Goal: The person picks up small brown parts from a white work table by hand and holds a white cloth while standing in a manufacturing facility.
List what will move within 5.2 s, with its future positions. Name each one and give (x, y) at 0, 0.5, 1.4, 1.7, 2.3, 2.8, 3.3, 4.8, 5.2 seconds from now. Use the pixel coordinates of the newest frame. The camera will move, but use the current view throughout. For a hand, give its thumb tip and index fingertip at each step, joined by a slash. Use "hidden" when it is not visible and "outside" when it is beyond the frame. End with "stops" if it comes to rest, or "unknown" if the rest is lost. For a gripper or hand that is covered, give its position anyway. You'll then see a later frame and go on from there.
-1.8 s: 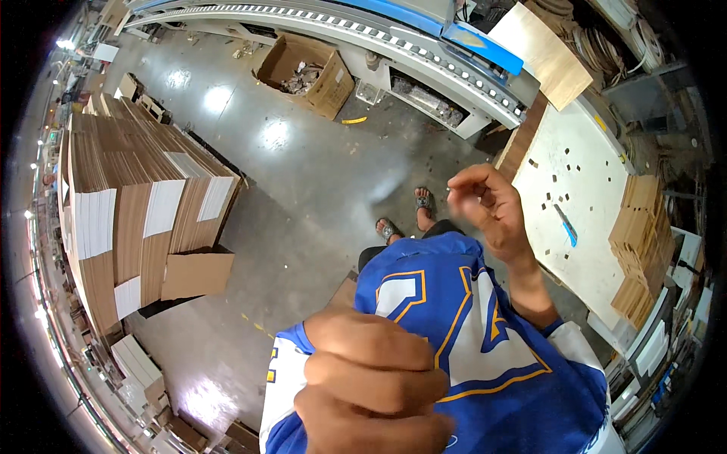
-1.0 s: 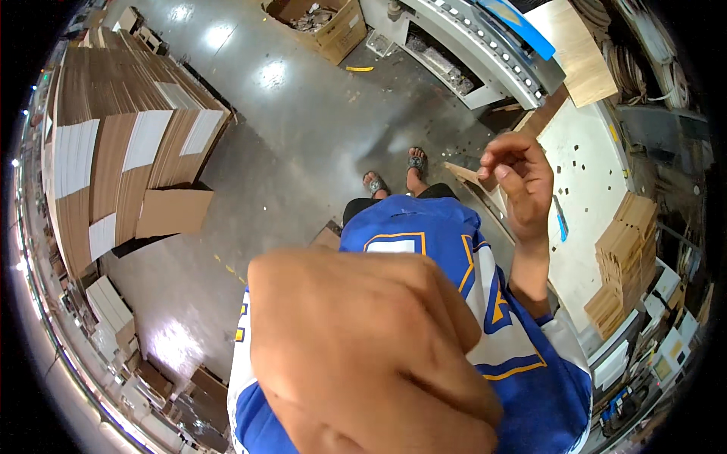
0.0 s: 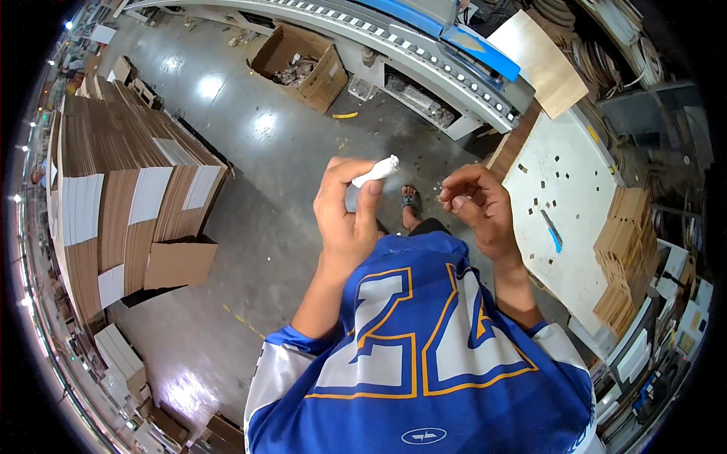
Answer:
small white cloth: (376, 171) (208, 76) hidden hidden hidden hidden hidden hidden hidden
left hand: (370, 179)/(366, 166) (232, 109)/(221, 99) (317, 198)/(310, 197) (314, 198)/(307, 194) (316, 213)/(306, 208) (314, 222)/(305, 220) (312, 240)/(305, 238) (274, 183)/(270, 182) (262, 169)/(259, 169)
right hand: (453, 200)/(447, 185) (447, 197)/(449, 201) (286, 371)/(275, 396) (333, 352)/(330, 383) (268, 408)/(250, 431) unknown

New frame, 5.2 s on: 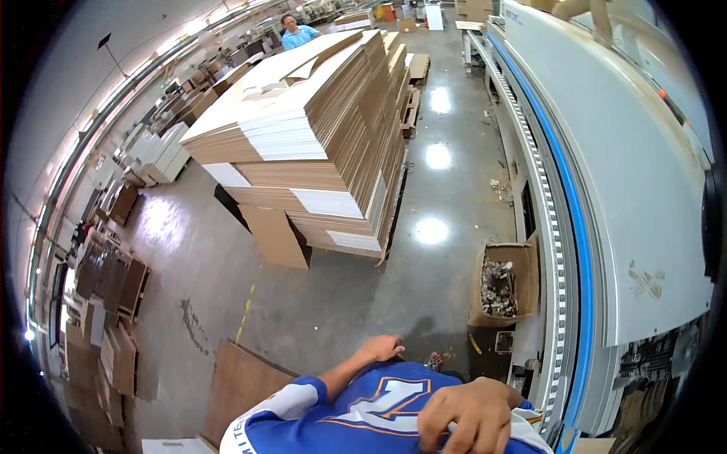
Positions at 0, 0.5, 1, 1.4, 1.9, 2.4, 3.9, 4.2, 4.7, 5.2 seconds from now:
left hand: (402, 349)/(401, 340) (390, 335)/(387, 330) (379, 333)/(378, 325) (382, 337)/(382, 328) (384, 343)/(383, 334) (381, 346)/(382, 337) (385, 349)/(387, 343) stops
right hand: outside (399, 400)/(416, 387) (362, 421)/(383, 419) (344, 398)/(348, 406) (376, 400)/(384, 398) (453, 410)/(425, 428) (423, 431)/(415, 396) (436, 437)/(389, 404) (427, 410)/(390, 410) (415, 415)/(358, 407)

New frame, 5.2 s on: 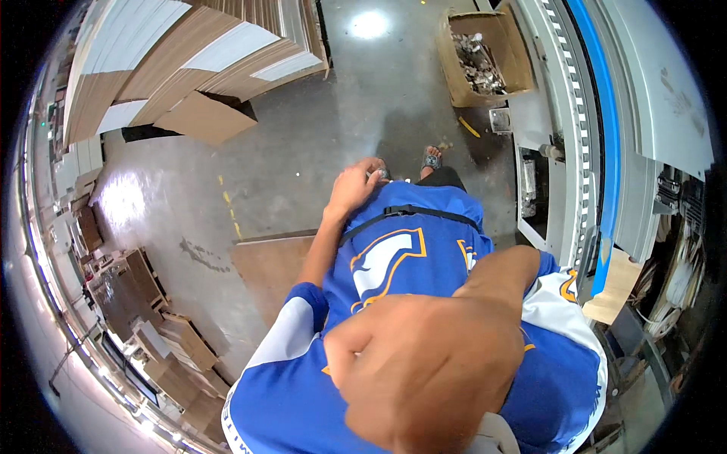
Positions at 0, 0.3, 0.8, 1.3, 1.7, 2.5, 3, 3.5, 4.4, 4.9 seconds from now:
small thin brown strip: hidden hidden hidden (494, 338) (494, 338) (494, 338) (488, 333) (493, 333) (507, 397) (516, 406)
left hand: (379, 174)/(377, 161) (370, 182)/(368, 169) (357, 203)/(360, 191) (398, 253)/(403, 242) (410, 355)/(418, 352) (479, 338)/(489, 335) (486, 325)/(492, 324) (487, 328)/(494, 325) (499, 396)/(503, 390) (506, 402)/(511, 399)
right hand: outside outside (305, 451)/(292, 415) outside outside/(380, 452) (450, 418)/(457, 417) (471, 406)/(481, 403) (485, 406)/(495, 403) (512, 399)/(514, 393) (523, 408)/(525, 401)

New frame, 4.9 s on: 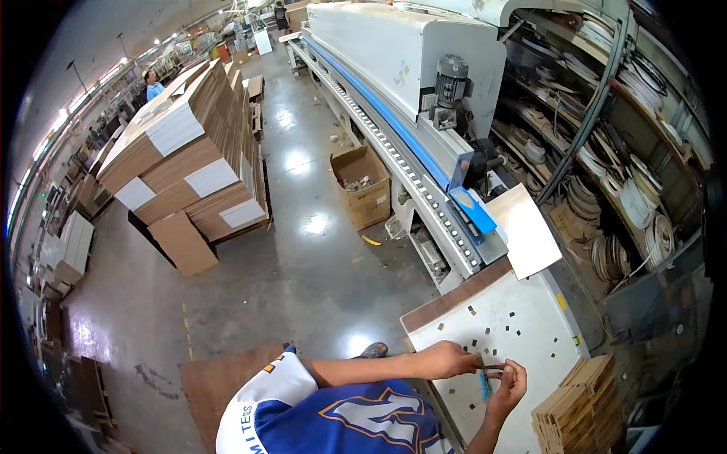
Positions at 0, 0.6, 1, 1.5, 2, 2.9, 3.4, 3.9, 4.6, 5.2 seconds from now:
small thin brown strip: (492, 367) (489, 376) (493, 377) (471, 370) (463, 374) (466, 374) (467, 377) (468, 376) (464, 373) (461, 375)
left hand: (471, 372)/(476, 365) (469, 380)/(473, 374) (478, 374)/(473, 377) (466, 370)/(458, 373) stops
right hand: (510, 367)/(507, 362) (507, 373)/(502, 370) (513, 379)/(512, 373) (472, 374)/(474, 374) (466, 375)/(463, 379) (466, 373)/(465, 380) (468, 376)/(466, 384) (469, 376)/(464, 385) (463, 378)/(465, 381) (459, 377)/(461, 384)

